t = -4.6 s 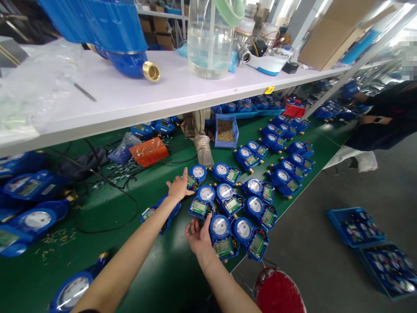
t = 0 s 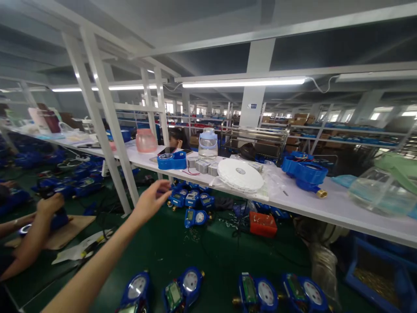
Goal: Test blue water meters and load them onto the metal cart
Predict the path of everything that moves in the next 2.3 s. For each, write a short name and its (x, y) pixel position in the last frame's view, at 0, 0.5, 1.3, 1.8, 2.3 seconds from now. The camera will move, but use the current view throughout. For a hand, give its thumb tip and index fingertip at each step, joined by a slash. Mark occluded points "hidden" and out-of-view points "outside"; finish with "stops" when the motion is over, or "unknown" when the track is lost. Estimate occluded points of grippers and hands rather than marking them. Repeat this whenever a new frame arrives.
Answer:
blue plastic meter cover with round window: (172, 160) (168, 157) (129, 268) outside outside
left hand: (173, 191)/(171, 182) (169, 162)/(166, 146) (141, 279)/(127, 239) outside/(112, 279) outside/(96, 296)

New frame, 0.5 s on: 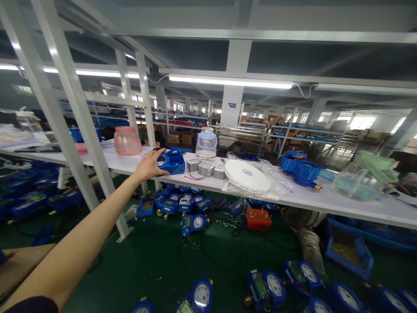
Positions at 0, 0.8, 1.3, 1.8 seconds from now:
blue plastic meter cover with round window: (171, 162) outside outside outside
left hand: (171, 167)/(164, 148) outside/(170, 284) outside outside

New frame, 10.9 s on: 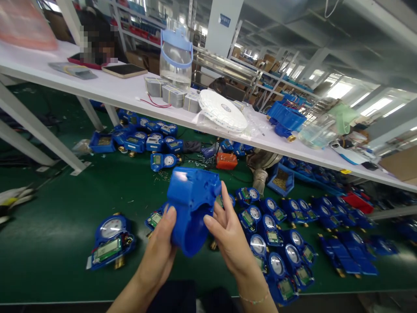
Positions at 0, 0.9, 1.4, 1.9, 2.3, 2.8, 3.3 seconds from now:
blue plastic meter cover with round window: (193, 207) (130, 252) (116, 252) (123, 249) (151, 260) (152, 261) (155, 252)
left hand: (177, 206)/(186, 198) (92, 247)/(121, 232) unknown
right hand: (206, 221)/(220, 184) (152, 263)/(153, 255) (142, 277)/(148, 247) (119, 300)/(153, 249) (156, 281)/(208, 222) (156, 282)/(200, 225) (161, 272)/(202, 223)

